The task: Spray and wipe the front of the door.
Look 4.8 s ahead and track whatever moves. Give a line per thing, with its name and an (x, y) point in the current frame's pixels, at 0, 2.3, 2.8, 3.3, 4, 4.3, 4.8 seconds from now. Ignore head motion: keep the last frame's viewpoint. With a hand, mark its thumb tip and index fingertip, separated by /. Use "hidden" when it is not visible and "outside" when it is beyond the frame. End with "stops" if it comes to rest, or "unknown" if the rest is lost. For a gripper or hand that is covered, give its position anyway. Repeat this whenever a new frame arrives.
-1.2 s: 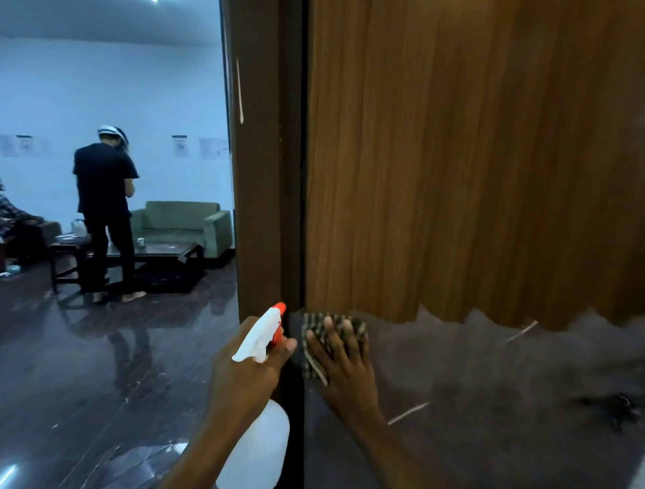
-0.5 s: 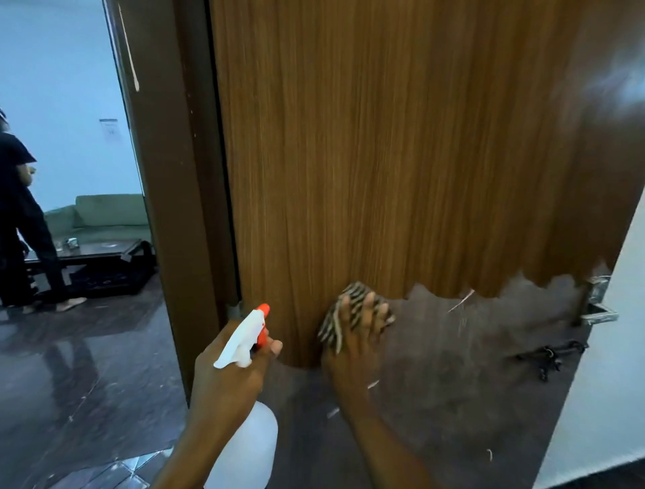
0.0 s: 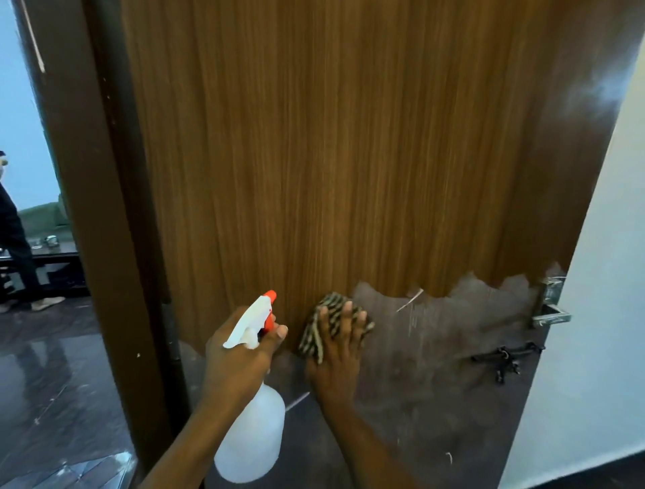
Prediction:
white spray bottle with orange nozzle: (251, 401) hidden hidden (589, 380) outside outside outside
checkered cleaning cloth: (335, 325) hidden hidden (568, 370) (547, 281) (568, 281) (553, 278)

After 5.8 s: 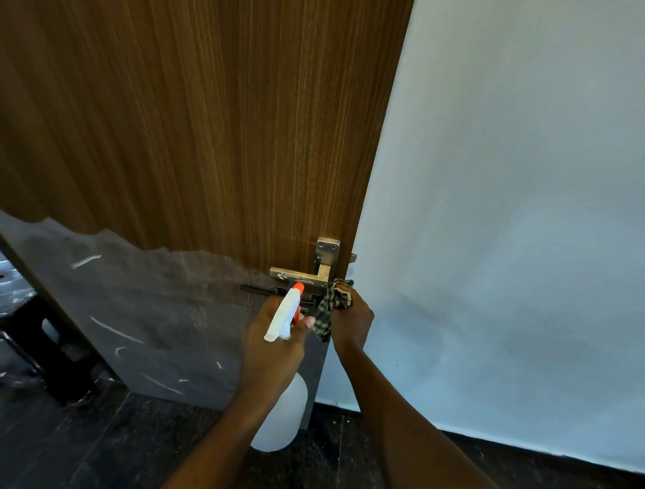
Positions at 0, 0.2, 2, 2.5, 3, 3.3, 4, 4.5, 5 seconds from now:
white spray bottle with orange nozzle: (280, 388) (286, 389) hidden hidden (208, 371) (245, 384) (244, 393) (234, 386) (242, 399)
checkered cleaning cloth: (333, 305) (345, 262) hidden hidden (367, 277) (342, 258) (310, 261) (318, 258) (328, 267)
right hand: (337, 297)/(339, 289) (346, 265)/(348, 250) unknown

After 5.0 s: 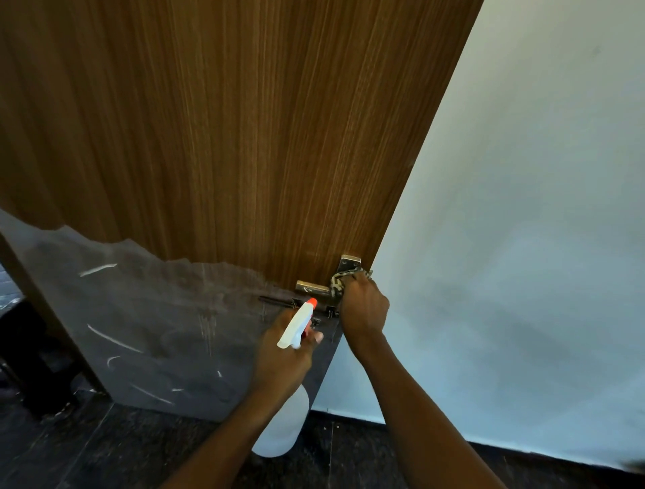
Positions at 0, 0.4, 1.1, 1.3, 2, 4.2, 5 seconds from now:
white spray bottle with orange nozzle: (283, 398) (230, 387) (270, 397) (259, 410) (232, 399) outside outside
checkered cleaning cloth: (346, 281) (287, 278) (361, 329) (333, 308) (343, 313) (33, 237) (38, 259)
left hand: (318, 330)/(297, 316) (264, 317)/(237, 303) (315, 339)/(302, 323) (302, 348)/(290, 333) (276, 338)/(264, 326) outside outside
right hand: (338, 292)/(345, 280) (265, 324)/(271, 292) (360, 320)/(371, 321) (333, 303)/(346, 299) (345, 308)/(348, 309) (48, 250)/(27, 232) (44, 269)/(30, 248)

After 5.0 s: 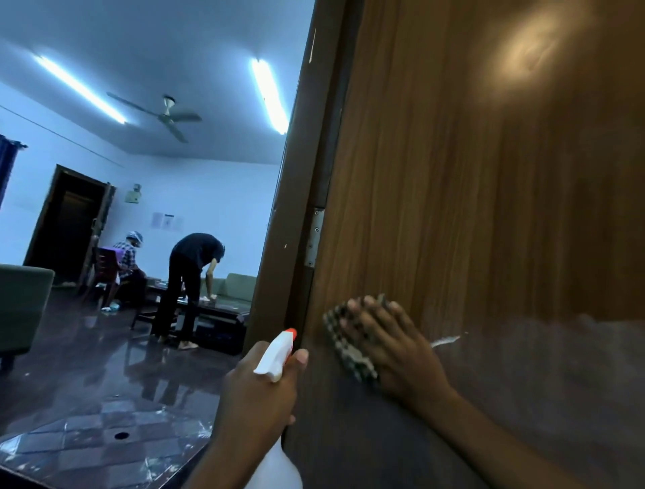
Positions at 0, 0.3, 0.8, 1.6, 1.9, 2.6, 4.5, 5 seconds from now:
white spray bottle with orange nozzle: (270, 436) (279, 434) (362, 442) (497, 478) outside outside outside outside
checkered cleaning cloth: (353, 335) (311, 282) (397, 276) (549, 366) (585, 325) outside outside outside
left hand: (304, 346)/(299, 338) (309, 339)/(304, 329) (392, 341)/(382, 341) (538, 366)/(503, 354) (621, 405)/(541, 353) outside outside unknown
right hand: (358, 351)/(349, 316) (307, 302)/(303, 269) (382, 299)/(386, 260) (537, 389)/(537, 341) (549, 354)/(573, 306) outside outside unknown

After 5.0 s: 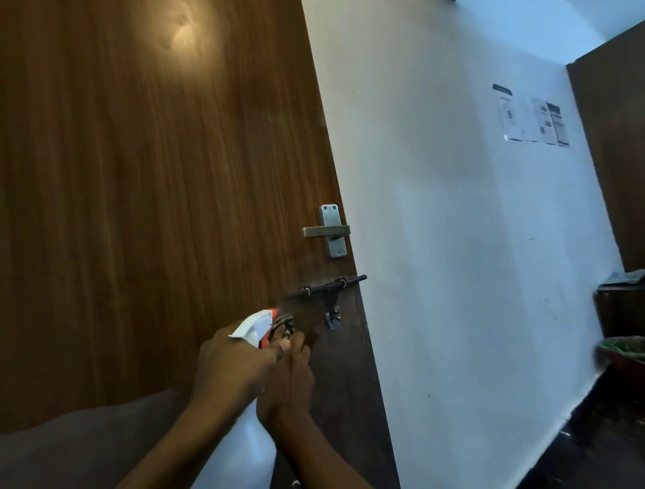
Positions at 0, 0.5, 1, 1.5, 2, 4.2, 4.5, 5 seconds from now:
white spray bottle with orange nozzle: (236, 443) (270, 438) (307, 427) (300, 411) (353, 409) outside outside outside
checkered cleaning cloth: (301, 336) (322, 341) (363, 339) (339, 321) (381, 320) (353, 380) (311, 427) (252, 441)
black sliding door bolt: (328, 287) (328, 287) (328, 287) (311, 293) (332, 296) stops

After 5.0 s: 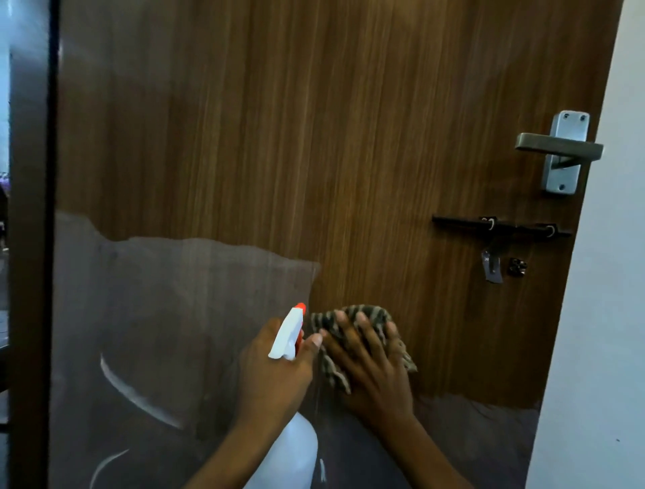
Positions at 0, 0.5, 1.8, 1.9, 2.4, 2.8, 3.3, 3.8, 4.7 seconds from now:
white spray bottle with orange nozzle: (284, 423) (231, 408) (43, 428) (34, 424) outside outside outside outside outside
checkered cleaning cloth: (359, 341) (318, 321) (233, 276) (198, 261) (120, 253) (85, 308) (62, 328) (60, 363) (188, 353)
left hand: (317, 334)/(290, 313) (267, 308)/(248, 284) (107, 318)/(79, 298) (98, 313)/(74, 291) outside outside outside outside (133, 390)/(124, 356)
right hand: (333, 365)/(331, 326) (295, 345)/(291, 306) (211, 297)/(209, 256) (168, 281)/(169, 242) (100, 276)/(91, 233) (85, 326)/(68, 301) (46, 362)/(26, 333) (34, 403)/(30, 367) (170, 376)/(165, 340)

